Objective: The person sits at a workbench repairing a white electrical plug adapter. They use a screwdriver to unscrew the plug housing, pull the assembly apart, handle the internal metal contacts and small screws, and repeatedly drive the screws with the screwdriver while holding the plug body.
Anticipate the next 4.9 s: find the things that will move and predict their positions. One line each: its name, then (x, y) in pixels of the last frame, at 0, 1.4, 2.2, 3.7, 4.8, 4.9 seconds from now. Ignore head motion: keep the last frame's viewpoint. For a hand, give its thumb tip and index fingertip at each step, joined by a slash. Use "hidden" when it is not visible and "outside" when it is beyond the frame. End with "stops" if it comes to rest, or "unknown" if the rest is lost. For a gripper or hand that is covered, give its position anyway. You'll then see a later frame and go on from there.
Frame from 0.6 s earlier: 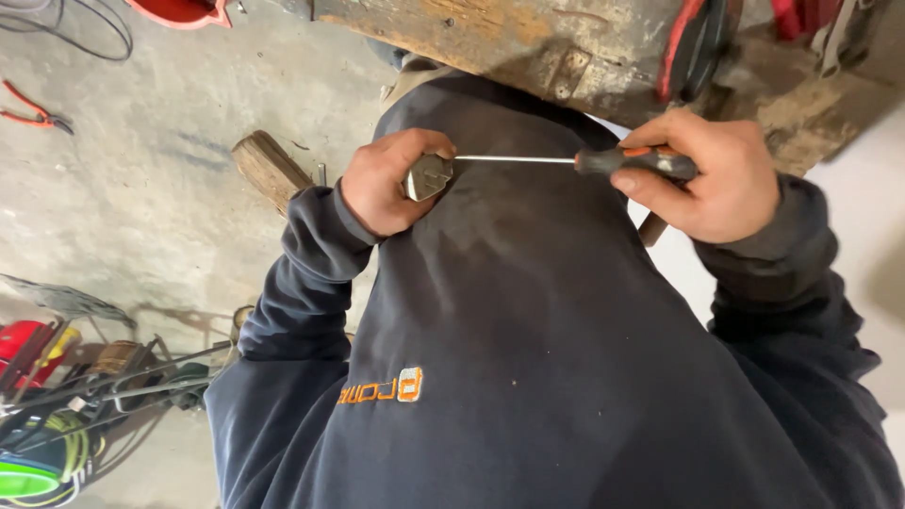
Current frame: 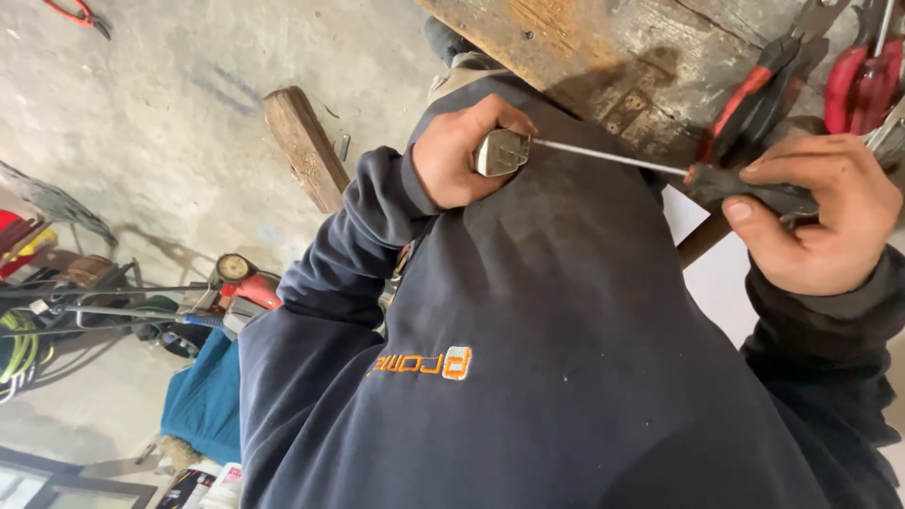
white electrical plug adapter: (501, 153) (508, 161) (494, 167) (501, 178) stops
screwdriver with black and orange handle: (690, 175) (654, 205) (643, 207) (650, 223) (656, 239) (639, 227)
left hand: (513, 169)/(521, 128) (508, 175)/(535, 139) (505, 180)/(525, 145) (505, 195)/(536, 154) stops
right hand: (727, 200)/(756, 171) (692, 239)/(707, 206) (661, 236)/(647, 199) (669, 253)/(650, 205) (679, 262)/(667, 222) (684, 263)/(659, 228)

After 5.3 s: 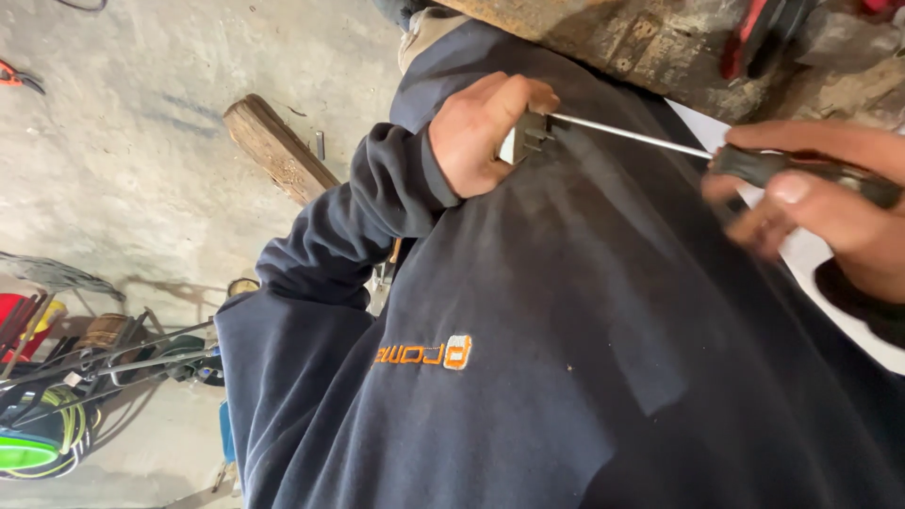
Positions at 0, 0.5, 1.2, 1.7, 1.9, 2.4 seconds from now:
right hand: (780, 186)/(739, 139) (755, 195)/(739, 144) (769, 162)/(756, 117) (784, 198)/(782, 155) (794, 157)/(763, 137) (783, 170)/(784, 102)

